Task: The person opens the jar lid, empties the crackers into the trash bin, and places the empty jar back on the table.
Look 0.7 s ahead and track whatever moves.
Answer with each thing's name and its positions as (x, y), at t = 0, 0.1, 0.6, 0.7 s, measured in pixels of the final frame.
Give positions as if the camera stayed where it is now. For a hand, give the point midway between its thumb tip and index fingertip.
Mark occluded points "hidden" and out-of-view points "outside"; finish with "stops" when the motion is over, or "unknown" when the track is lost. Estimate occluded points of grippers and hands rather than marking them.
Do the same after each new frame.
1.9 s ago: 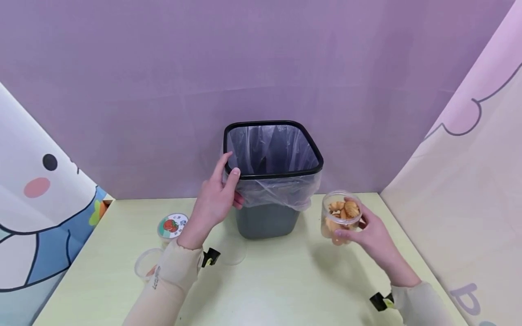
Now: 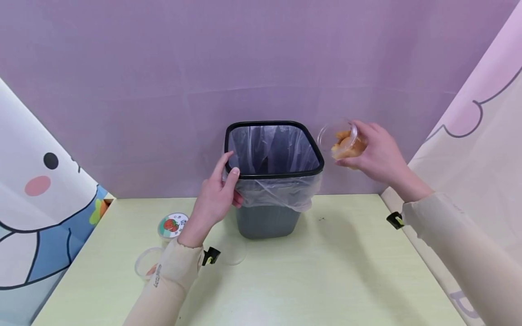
wide clear plastic jar: (343, 142) (340, 139) (329, 135) (327, 136)
right hand: (340, 144) (339, 142) (330, 137) (330, 137)

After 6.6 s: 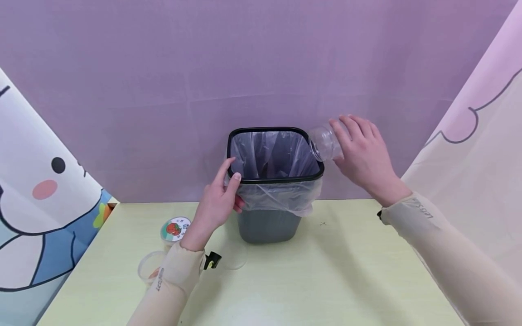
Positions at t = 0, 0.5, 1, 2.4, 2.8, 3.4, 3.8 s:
wide clear plastic jar: (325, 143) (336, 147) (344, 164) (335, 219) stops
right hand: (334, 138) (341, 148) (347, 167) (335, 217) (335, 221) stops

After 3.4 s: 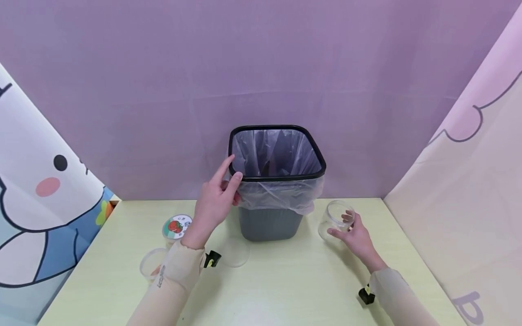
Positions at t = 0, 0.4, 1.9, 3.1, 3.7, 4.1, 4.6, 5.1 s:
narrow clear jar of crackers: (156, 270) (156, 270) (156, 270) (174, 272) (214, 269) (241, 267) (260, 266) (263, 266)
small clear screw lid: (154, 263) (154, 263) (154, 263) (162, 263) (207, 261) (237, 261) (258, 259) (261, 259)
left hand: (237, 164) (233, 172) (166, 234) (173, 260) (215, 263) (245, 265) (266, 264) (270, 266)
right hand: (337, 220) (338, 221) (343, 249) (310, 259) (290, 262) (274, 267) (262, 270) (259, 268)

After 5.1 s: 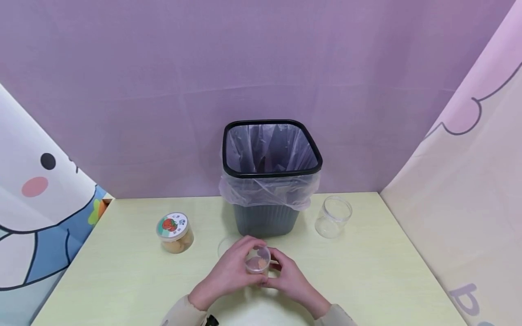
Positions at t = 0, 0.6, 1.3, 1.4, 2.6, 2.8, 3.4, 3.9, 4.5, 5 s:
left hand: (267, 263) (259, 259) (259, 258) (259, 258) (259, 256) (259, 255) (255, 255) stops

